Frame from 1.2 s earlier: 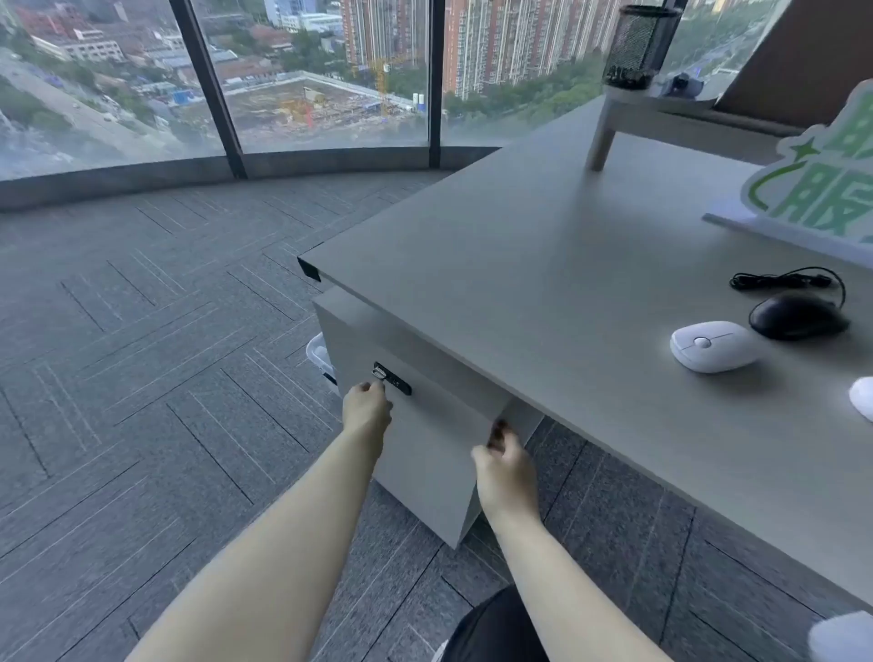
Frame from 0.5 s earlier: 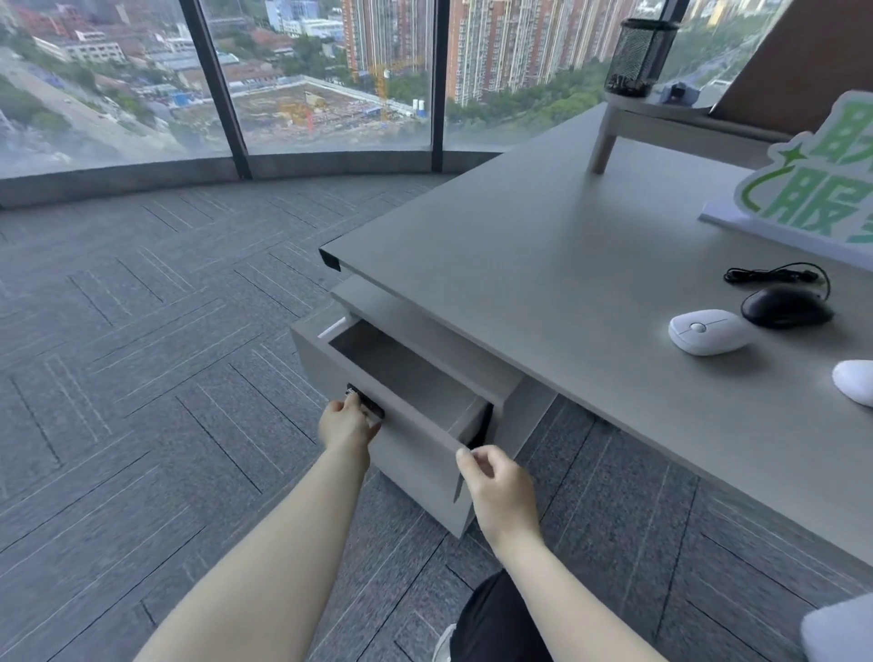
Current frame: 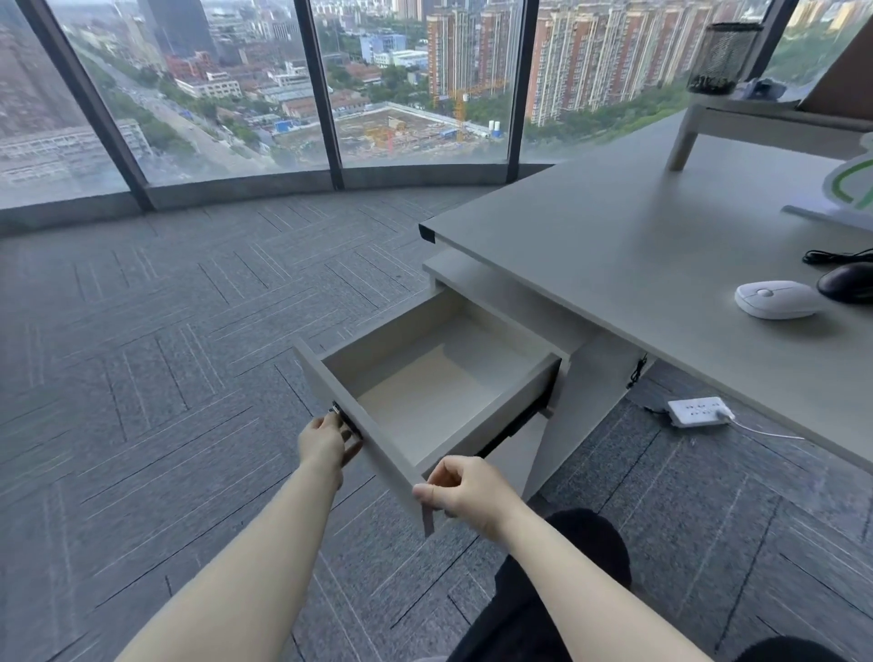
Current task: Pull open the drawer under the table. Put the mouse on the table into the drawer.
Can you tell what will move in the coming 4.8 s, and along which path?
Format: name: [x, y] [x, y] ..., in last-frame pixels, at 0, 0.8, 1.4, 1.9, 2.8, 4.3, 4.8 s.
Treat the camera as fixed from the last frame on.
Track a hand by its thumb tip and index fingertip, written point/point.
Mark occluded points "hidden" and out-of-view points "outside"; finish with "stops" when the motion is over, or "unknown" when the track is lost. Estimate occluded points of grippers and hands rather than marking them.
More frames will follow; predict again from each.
white wireless mouse: [779, 299] [779, 299] [786, 295] [665, 227] [399, 355] hidden hidden
black wired mouse: [848, 283] [848, 283] [856, 281] [786, 217] [453, 318] hidden [473, 380]
left hand: [337, 418]/[345, 416] [529, 282]/[533, 269] [801, 307]/[787, 273] [682, 235]/[650, 203] [410, 353]/[380, 338] outside outside
right hand: [408, 491]/[428, 497] [689, 308]/[674, 306] outside/[858, 253] [786, 243]/[789, 193] [440, 331]/[459, 312] outside outside

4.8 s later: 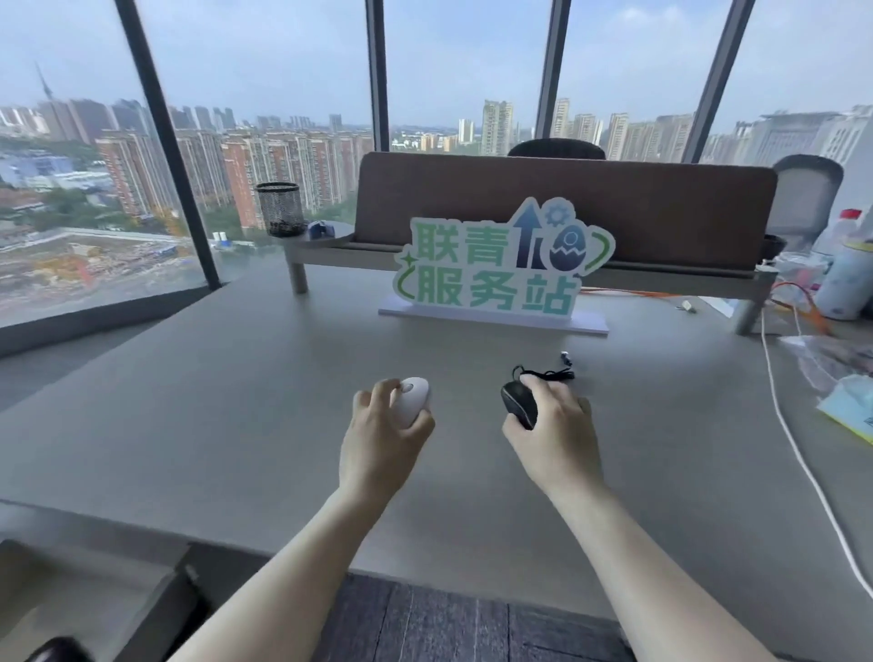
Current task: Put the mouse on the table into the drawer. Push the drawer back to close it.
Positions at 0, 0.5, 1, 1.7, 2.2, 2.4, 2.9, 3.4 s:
grey cabinet drawer: [85, 613] [85, 613] [85, 613] [85, 613] outside outside outside [12, 619]
white wireless mouse: [408, 401] outside outside outside outside outside outside hidden
black wired mouse: [522, 404] [108, 453] outside outside outside stops
left hand: [424, 410]/[406, 383] outside outside outside outside outside outside [14, 654]/[9, 637]
right hand: [515, 418]/[523, 380] [47, 487]/[57, 422] outside outside outside outside outside outside/[184, 606]

